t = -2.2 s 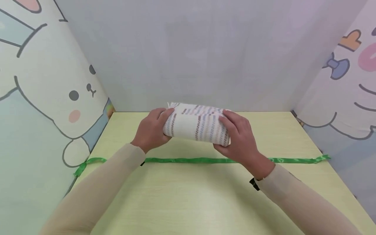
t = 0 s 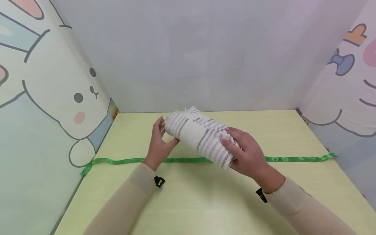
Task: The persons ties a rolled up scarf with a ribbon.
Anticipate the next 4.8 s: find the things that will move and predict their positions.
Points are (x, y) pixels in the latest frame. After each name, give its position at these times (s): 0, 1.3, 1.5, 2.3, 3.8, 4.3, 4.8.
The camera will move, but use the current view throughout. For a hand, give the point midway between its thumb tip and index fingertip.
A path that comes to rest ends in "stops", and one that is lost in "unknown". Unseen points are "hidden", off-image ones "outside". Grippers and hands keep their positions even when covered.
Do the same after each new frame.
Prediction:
rolled striped white scarf: (201, 137) (198, 148) (199, 152) (200, 158) (208, 156) stops
left hand: (170, 127) (177, 126) (180, 129) (187, 128) (202, 130) (199, 132) (192, 125)
right hand: (222, 149) (212, 167) (217, 150) (209, 163) (204, 167) (203, 166) (216, 157)

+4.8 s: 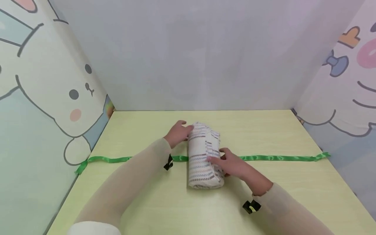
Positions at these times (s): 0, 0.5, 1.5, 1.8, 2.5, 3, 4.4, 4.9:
green ribbon: (183, 159) (183, 159) (183, 159) (183, 159) (182, 157) (184, 153) (185, 150) (186, 148)
left hand: (189, 124) (181, 126) (183, 149) (184, 157) (176, 160) (181, 156) (185, 160) (192, 151)
right hand: (213, 156) (219, 146) (219, 154) (220, 162) (226, 162) (224, 152) (218, 155) (217, 146)

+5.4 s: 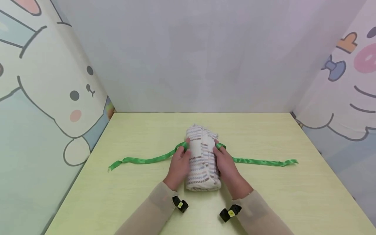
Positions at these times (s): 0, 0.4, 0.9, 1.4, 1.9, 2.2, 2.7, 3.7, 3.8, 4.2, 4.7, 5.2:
green ribbon: (184, 146) (180, 145) (184, 151) (183, 150) (187, 147) (188, 147) (189, 144) (190, 136) (191, 135) (194, 136) (202, 138) (203, 136)
left hand: (191, 148) (185, 143) (180, 142) (177, 140) (182, 137) (184, 136) (187, 133) (197, 135) (197, 135) (201, 136) (206, 135) (206, 135)
right hand: (215, 144) (219, 143) (223, 144) (229, 141) (225, 138) (223, 139) (217, 138) (212, 141) (212, 141) (206, 141) stops

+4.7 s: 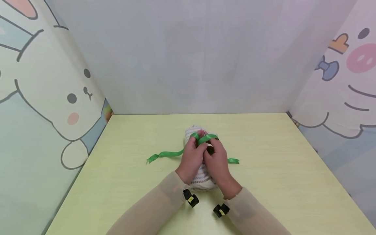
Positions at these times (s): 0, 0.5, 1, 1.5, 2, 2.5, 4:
green ribbon: (201, 140) (202, 138) (201, 139) (202, 140) (200, 145) (199, 147) (199, 149)
left hand: (205, 137) (204, 137) (205, 139) (203, 138) (190, 139) (173, 134) (134, 126)
right hand: (203, 144) (203, 144) (201, 148) (205, 150) (213, 142) (224, 140) (249, 132)

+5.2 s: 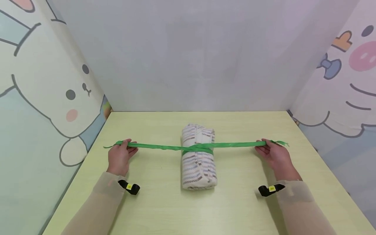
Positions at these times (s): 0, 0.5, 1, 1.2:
left hand: (125, 141) (126, 151) (122, 139) unknown
right hand: (267, 140) (268, 143) (252, 136) unknown

